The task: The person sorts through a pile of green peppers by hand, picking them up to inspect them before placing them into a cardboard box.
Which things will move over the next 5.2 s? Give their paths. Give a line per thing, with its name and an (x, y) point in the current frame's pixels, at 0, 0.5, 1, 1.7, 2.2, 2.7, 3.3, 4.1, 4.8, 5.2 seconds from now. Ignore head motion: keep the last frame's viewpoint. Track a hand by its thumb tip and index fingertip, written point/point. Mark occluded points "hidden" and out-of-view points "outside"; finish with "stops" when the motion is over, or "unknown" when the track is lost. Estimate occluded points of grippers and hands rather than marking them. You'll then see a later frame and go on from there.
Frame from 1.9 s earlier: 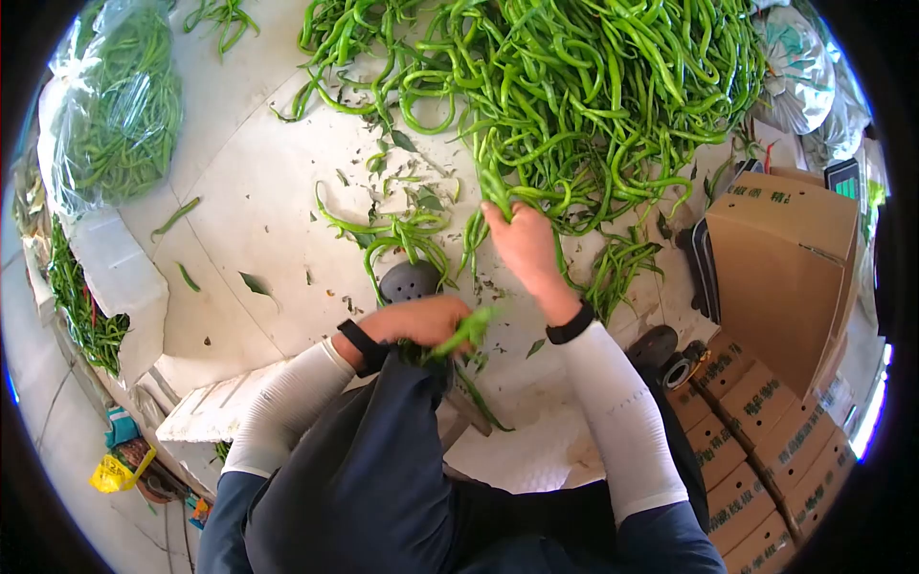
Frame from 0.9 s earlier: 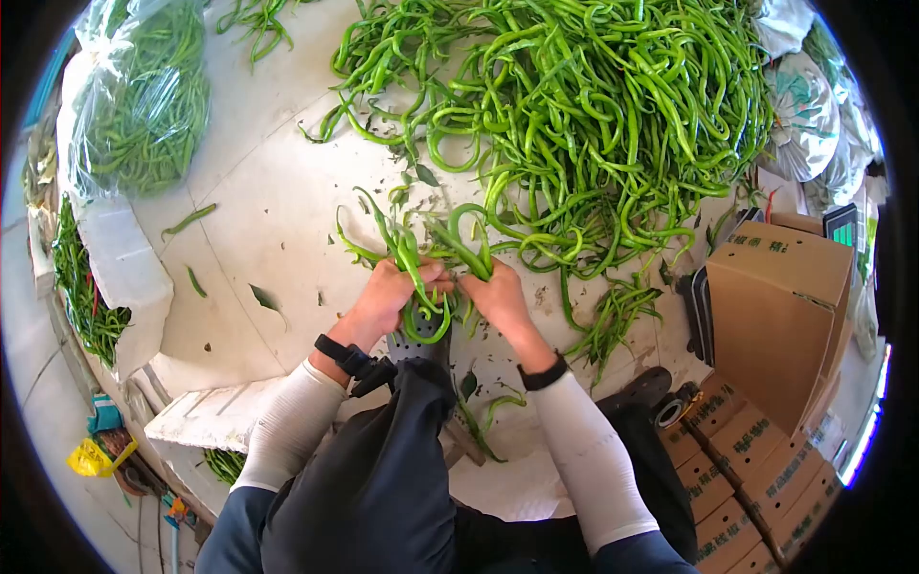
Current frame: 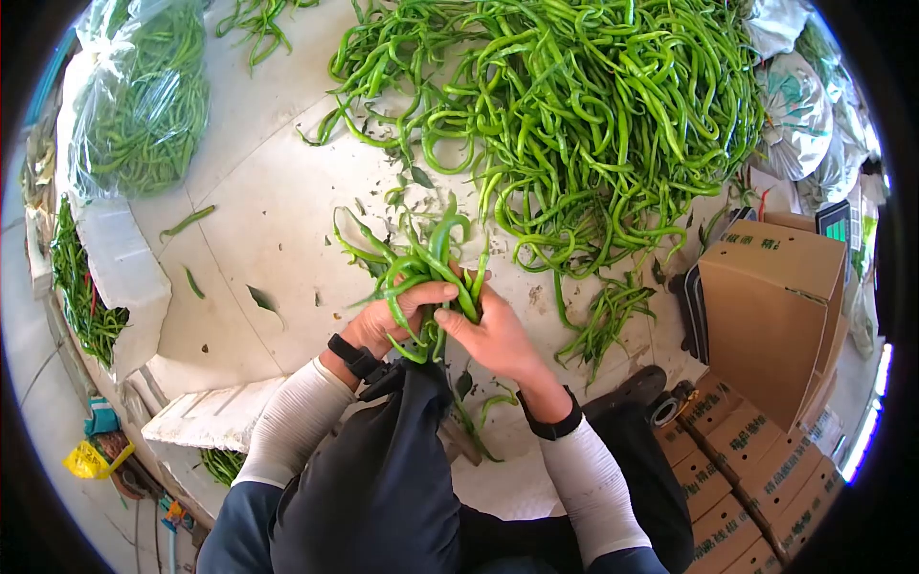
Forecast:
large bunch of green peppers: (416, 276) (416, 269) (425, 250) (467, 257) (321, 258) (271, 268) (299, 275) (349, 227) (309, 268) (316, 267)
handful of green peppers: (462, 280) (469, 281) (502, 262) hidden hidden hidden hidden hidden hidden hidden
handful of curly green peppers: (366, 251) (366, 251) (366, 251) (366, 251) (366, 251) (317, 265) (300, 263) (306, 263) (389, 271) (405, 272)
small curved light green pepper: (495, 402) (495, 402) (495, 402) (495, 402) (489, 379) hidden hidden hidden hidden hidden
left hand: (449, 288)/(467, 270) (447, 245)/(475, 251) (464, 229)/(479, 229) (493, 276)/(494, 250) (347, 257)/(355, 248) (290, 260)/(284, 252) (313, 271)/(311, 262) (368, 224)/(373, 205) (324, 257)/(328, 250) (331, 256)/(336, 254)
right hand: (446, 309)/(454, 272) (461, 287)/(452, 282) (491, 245)/(481, 246) (488, 263)/(489, 244) (511, 382)/(516, 370) (413, 267)/(407, 257) (399, 270)/(395, 254) (422, 234)/(412, 239) (441, 281)/(454, 269) (449, 278)/(462, 268)

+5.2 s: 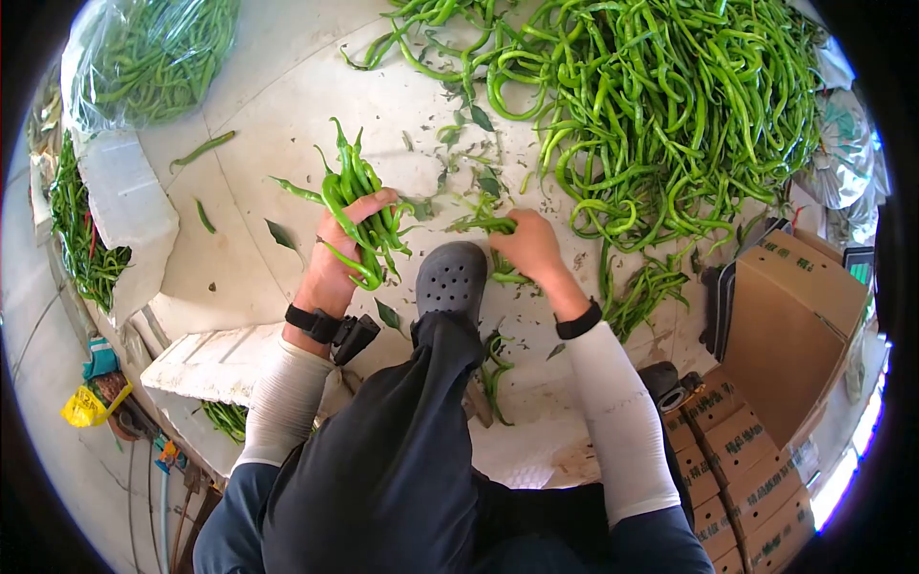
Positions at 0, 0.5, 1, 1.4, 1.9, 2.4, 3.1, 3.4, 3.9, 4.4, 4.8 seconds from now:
large bunch of green peppers: (359, 205) (388, 211) (384, 213) (408, 223) (481, 256) (690, 369) hidden hidden hidden hidden hidden
handful of curly green peppers: (492, 227) (534, 218) (550, 225) (588, 238) (702, 384) (737, 532) hidden hidden hidden hidden outside
left hand: (380, 194)/(383, 192) (419, 209)/(416, 204) (410, 208)/(413, 207) (440, 229)/(444, 215) (518, 260)/(522, 226) (713, 397)/(717, 356) unknown
right hand: (498, 231)/(512, 223) (515, 224)/(521, 219) (534, 214)/(529, 211) (574, 232)/(550, 208) (668, 288)/(632, 279) (723, 429)/(716, 391) unknown

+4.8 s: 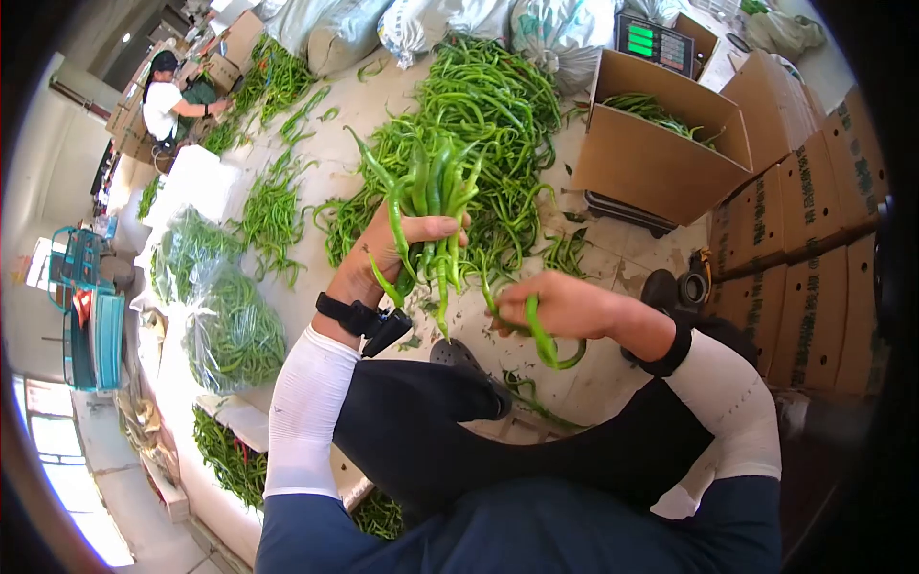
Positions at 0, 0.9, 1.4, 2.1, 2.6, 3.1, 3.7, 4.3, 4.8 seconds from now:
large bunch of green peppers: (431, 215) (465, 239) (457, 234) (457, 226) (463, 235) (473, 239) (482, 244) (477, 247) (450, 237)
handful of curly green peppers: (540, 327) (537, 237) (526, 218) hidden hidden hidden hidden hidden hidden
small bunch of thin green peppers: hidden hidden hidden hidden hidden hidden hidden (523, 202) (541, 214)
left hand: (452, 225)/(456, 200) (493, 239)/(494, 221) (476, 239)/(476, 212) (475, 227)/(475, 213) (478, 230)/(483, 218) (489, 237)/(489, 222) (500, 258)/(507, 219) (499, 262)/(508, 218) (461, 237)/(464, 211)
right hand: (503, 296)/(495, 311) (513, 240)/(502, 233) (496, 228)/(498, 239) (477, 247)/(493, 248) (494, 231)/(488, 245) (505, 225)/(496, 228) (514, 226)/(514, 223) (496, 227)/(506, 218) (515, 194)/(511, 205)

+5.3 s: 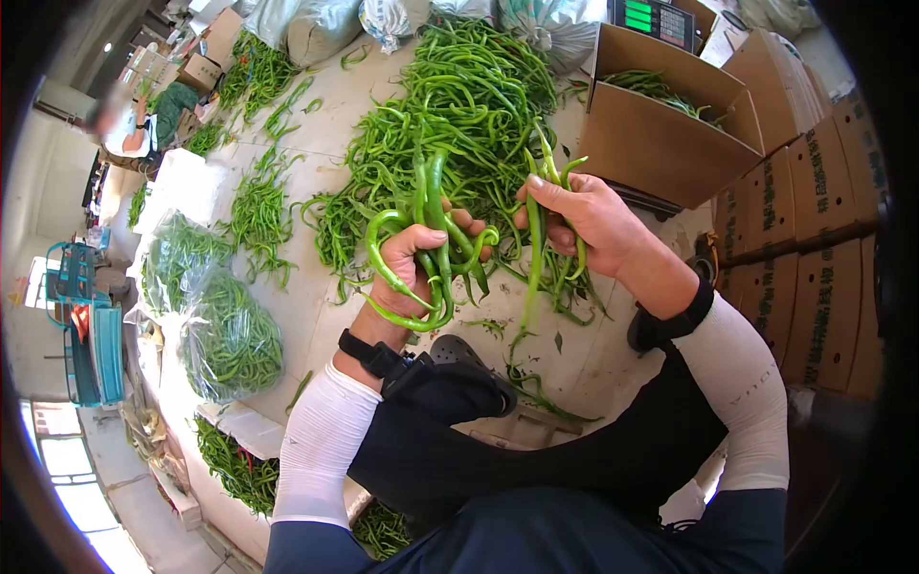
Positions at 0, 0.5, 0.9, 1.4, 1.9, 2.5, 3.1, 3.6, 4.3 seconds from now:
large bunch of green peppers: (431, 237) (461, 251) (474, 264) (493, 263) (466, 246) (482, 236) (719, 10) (698, 83) hidden
small bunch of thin green peppers: (546, 215) (548, 219) (548, 222) (550, 211) (590, 218) (611, 243) (602, 335) (624, 264) (559, 213)
left hand: (438, 233)/(447, 204) (476, 245)/(482, 218) (515, 261)/(510, 237) (534, 267)/(531, 241) (488, 249)/(498, 229) (506, 245)/(488, 188) (694, 28)/(713, 0) (654, 55)/(657, 46) (542, 253)/(528, 233)
right hand: (533, 180)/(527, 198) (529, 194)/(530, 201) (522, 206)/(529, 209) (520, 205)/(530, 218) (570, 197)/(572, 219) (610, 240)/(586, 218) (626, 354)/(623, 336) (645, 290)/(642, 284) (554, 194)/(544, 198)

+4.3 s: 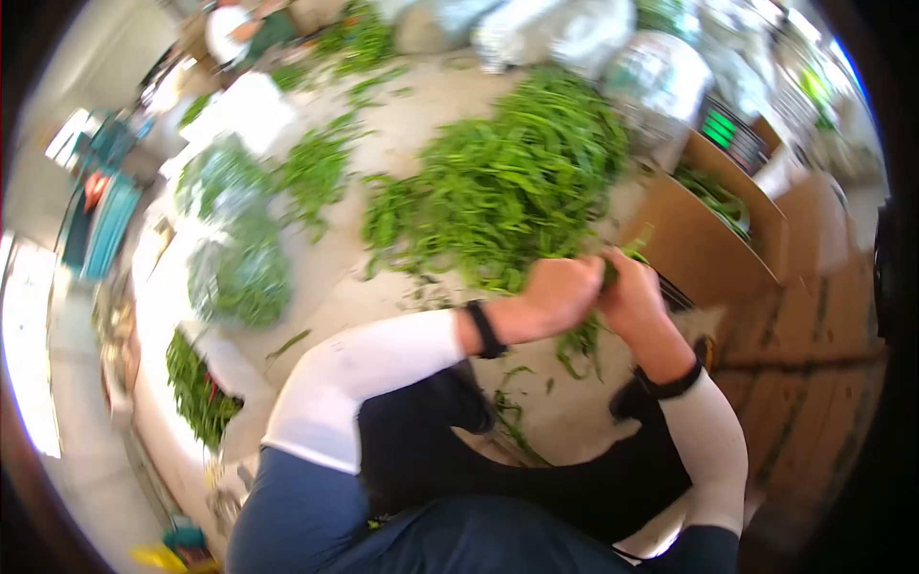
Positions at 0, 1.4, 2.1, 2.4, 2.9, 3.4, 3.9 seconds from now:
left hand: (586, 295)/(582, 275) (435, 220)/(428, 190) (471, 240)/(462, 220) (459, 244)/(457, 220) (427, 237)/(426, 214) (387, 197)/(382, 186) (385, 201)/(380, 196)
right hand: (611, 252)/(601, 252) (579, 365)/(580, 360) (500, 374)/(511, 381) (496, 353)/(502, 352) (491, 343)/(497, 339) (367, 256)/(371, 263) (451, 270)/(464, 266)

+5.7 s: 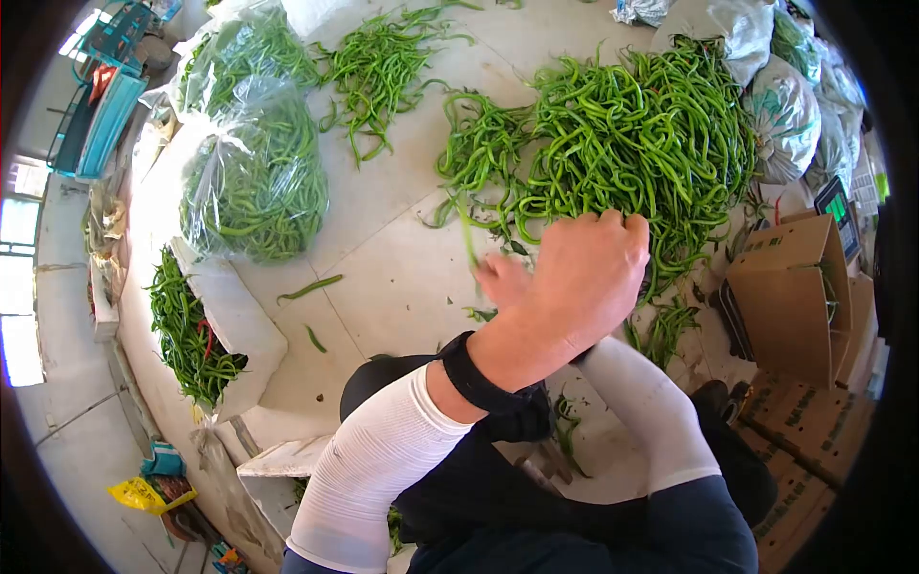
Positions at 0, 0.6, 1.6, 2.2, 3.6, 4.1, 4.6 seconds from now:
long dark green pepper: (570, 452) (570, 452) (600, 421) (640, 392) (683, 399) stops
few slender green peppers: (665, 330) (665, 330) (665, 330) (665, 330) (670, 333) (678, 367) (675, 360)
left hand: (636, 254)/(618, 243) (659, 278)/(648, 249) (712, 342)/(715, 309) (710, 350)/(721, 321) (697, 358)/(708, 331) stops
right hand: (483, 281)/(490, 281) (596, 420)/(603, 415) (591, 427)/(599, 421) (616, 398)/(623, 391) (676, 338)/(680, 340) (687, 357)/(680, 357) (675, 354)/(675, 356)

